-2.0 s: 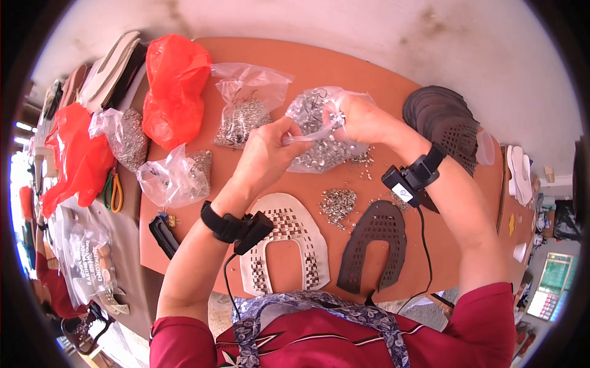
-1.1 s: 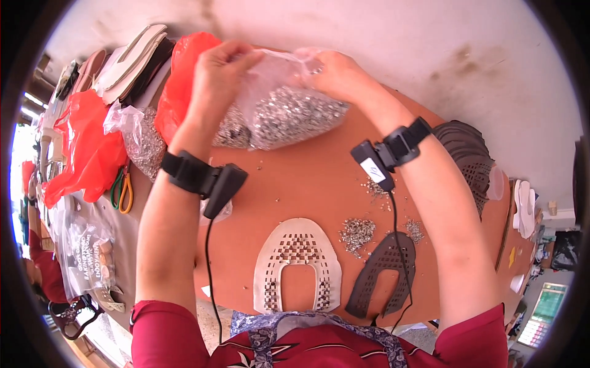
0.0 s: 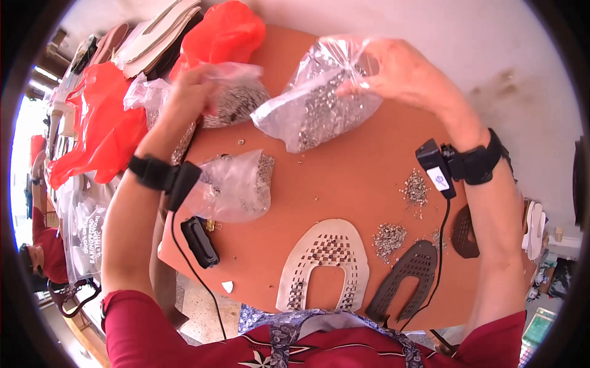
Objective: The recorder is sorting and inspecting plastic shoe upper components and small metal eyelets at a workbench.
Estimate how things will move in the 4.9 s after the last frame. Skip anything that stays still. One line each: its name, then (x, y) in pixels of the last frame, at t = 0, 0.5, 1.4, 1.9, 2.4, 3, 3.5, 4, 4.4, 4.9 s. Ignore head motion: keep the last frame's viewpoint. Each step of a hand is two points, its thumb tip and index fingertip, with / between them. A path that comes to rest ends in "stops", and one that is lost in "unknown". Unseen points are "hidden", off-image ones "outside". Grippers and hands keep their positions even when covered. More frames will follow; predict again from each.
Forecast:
large clear bag of round silver studs: (323, 99) (306, 99) stops
small clear bag of metal rivets: (232, 97) (215, 132) (220, 133) stops
beige studded shoe upper: (329, 249) (329, 249) (329, 249) (329, 249) (332, 246) (326, 245) (326, 241) (327, 233) (324, 228) (325, 226)
dark brown perforated shoe upper: (417, 264) (417, 264) (417, 264) (406, 255) (414, 254) (414, 254) (413, 250) (417, 256) (417, 263) (416, 263)
left hand: (221, 84)/(227, 80) (187, 133)/(192, 124) (158, 132)/(146, 108) (271, 279)/(282, 255) (284, 278)/(302, 255) (287, 277)/(292, 254) (289, 280)/(291, 253) (289, 277)/(291, 264) stops
right hand: (343, 91)/(332, 55) (310, 76)/(303, 63) (457, 191)/(453, 170) (419, 282)/(428, 275) (418, 283)/(433, 274) (424, 287)/(433, 276) (423, 293)/(437, 275) (404, 303)/(416, 292) (399, 308)/(407, 299) (399, 308)/(406, 300)

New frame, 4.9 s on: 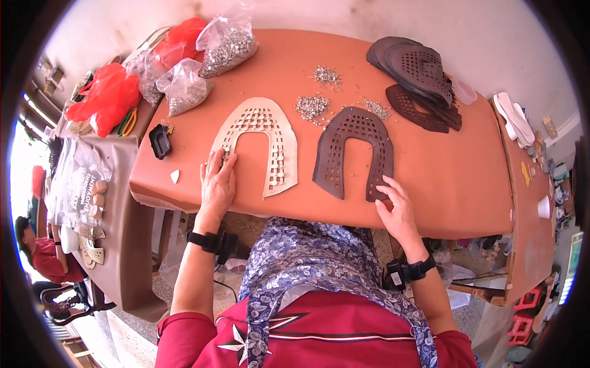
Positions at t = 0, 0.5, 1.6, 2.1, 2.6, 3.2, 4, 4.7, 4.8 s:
dark brown perforated shoe upper: (358, 127) (362, 126) (351, 131) (344, 133) (346, 133) (353, 133) (350, 130) (348, 133) (346, 133)
left hand: (231, 171)/(234, 155) (319, 171)/(316, 151) (353, 182)/(356, 152) (367, 195)/(378, 176) (369, 279)/(379, 272) (334, 179)/(346, 175) (345, 159)/(354, 148) (344, 159)/(351, 154) (344, 159)/(351, 154)
right hand: (380, 204)/(382, 189) (375, 195)/(379, 180) (371, 168)/(371, 152) (382, 155)/(383, 144) (383, 154)/(384, 144) (383, 150)/(383, 147) (380, 150)/(383, 148) (378, 133)/(378, 131) (376, 121)/(377, 119)

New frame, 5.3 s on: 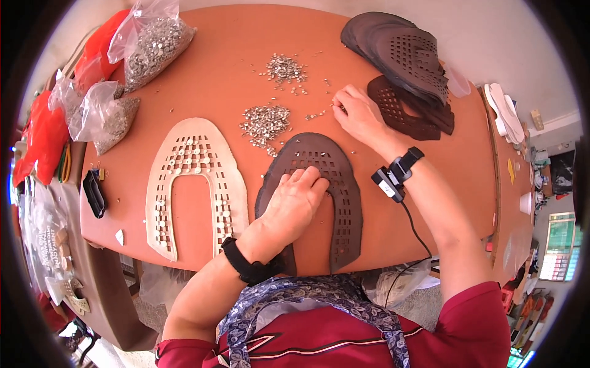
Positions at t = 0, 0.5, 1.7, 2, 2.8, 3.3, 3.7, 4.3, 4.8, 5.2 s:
dark brown perforated shoe upper: (312, 159) (311, 163) (310, 171) (311, 172) (314, 168) (316, 170) (318, 166) (318, 168) (314, 168) (311, 168)
left hand: (312, 196)/(321, 186) (310, 202)/(319, 190) (281, 211)/(278, 184) (278, 214)/(275, 183) (292, 185)/(284, 159) (294, 172)/(281, 152) (296, 153)/(290, 148) (303, 151)/(301, 142) (295, 154)/(296, 142) (286, 161)/(289, 144)
right hand: (337, 107)/(340, 105) (354, 125)/(357, 123) (320, 135)/(322, 132) (357, 140)/(356, 138) (337, 153)/(340, 148) (335, 156)/(342, 150) (337, 151)/(344, 145) (334, 154)/(337, 139) (334, 150)/(339, 148) (347, 170)/(351, 155)

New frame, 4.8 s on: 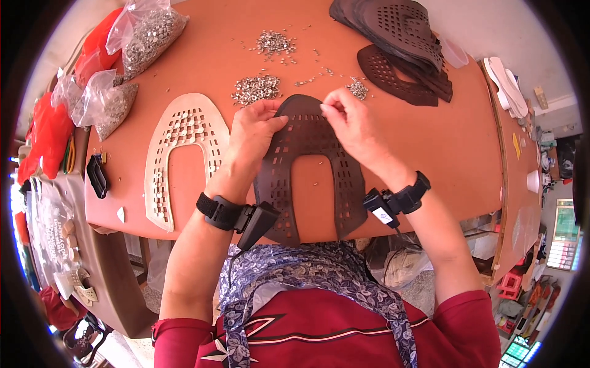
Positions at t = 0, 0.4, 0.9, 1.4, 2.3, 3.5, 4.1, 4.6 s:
dark brown perforated shoe upper: (305, 132) (302, 131) (305, 138) (234, 163) (239, 186) (270, 178) (274, 175) (249, 169)
left hand: (285, 118)/(286, 108) (276, 125)/(280, 109) (277, 157)/(264, 131) (211, 197)/(221, 180) (217, 229)/(222, 198) (252, 213)/(257, 200) (262, 214)/(266, 196) (235, 199)/(240, 181)
right hand: (323, 112)/(329, 110) (340, 133)/(344, 120) (339, 153)/(342, 151) (332, 184)/(332, 180) (321, 179)/(324, 177) (271, 210)/(276, 205) (288, 202)/(290, 198) (317, 183)/(318, 182)

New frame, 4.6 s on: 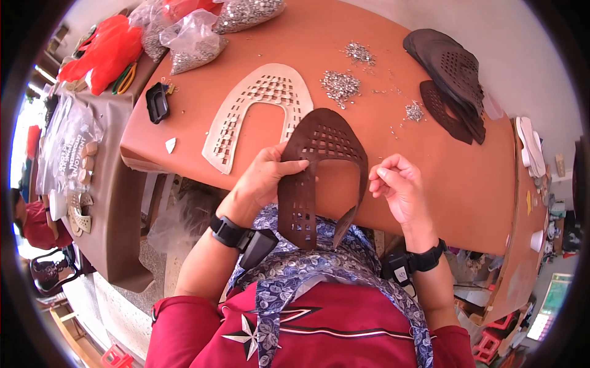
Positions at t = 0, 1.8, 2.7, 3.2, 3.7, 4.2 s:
beige studded shoe upper: (271, 88) (264, 97) (230, 106) (230, 98) (215, 103) (241, 83)
dark brown perforated shoe upper: (326, 142) (389, 158) (383, 156) (387, 158) (392, 155) (391, 154)
left hand: (307, 163)/(312, 151) (263, 124)/(265, 105) (187, 137)/(197, 120) (189, 130)/(198, 113) (207, 106)/(214, 86) (199, 114)/(215, 95)
right hand: (382, 168)/(382, 168) (411, 159)/(394, 158) (407, 155)/(388, 158) (412, 158)/(393, 158) (418, 157)/(398, 157) (420, 159)/(404, 160)

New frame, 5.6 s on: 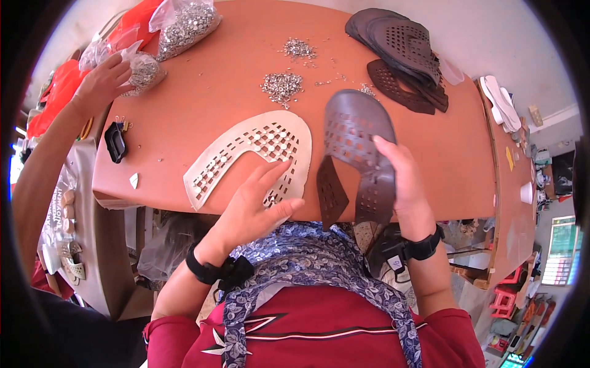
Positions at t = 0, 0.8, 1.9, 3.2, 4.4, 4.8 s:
beige studded shoe upper: (269, 141) (269, 141) (271, 140) (225, 107) (231, 114) (231, 114)
dark brown perforated shoe upper: (358, 140) (269, 154) (338, 158) (328, 158) stops
left hand: (299, 206)/(287, 164) (246, 160)/(269, 152) (225, 146)/(218, 137) (268, 180)/(258, 153) (246, 189)/(248, 166) (296, 199)/(312, 191)
right hand: (376, 136)/(353, 144) (322, 157)/(326, 144) (368, 163)/(373, 173) (360, 161)/(375, 171) (364, 159)/(372, 168) (365, 159)/(370, 168)

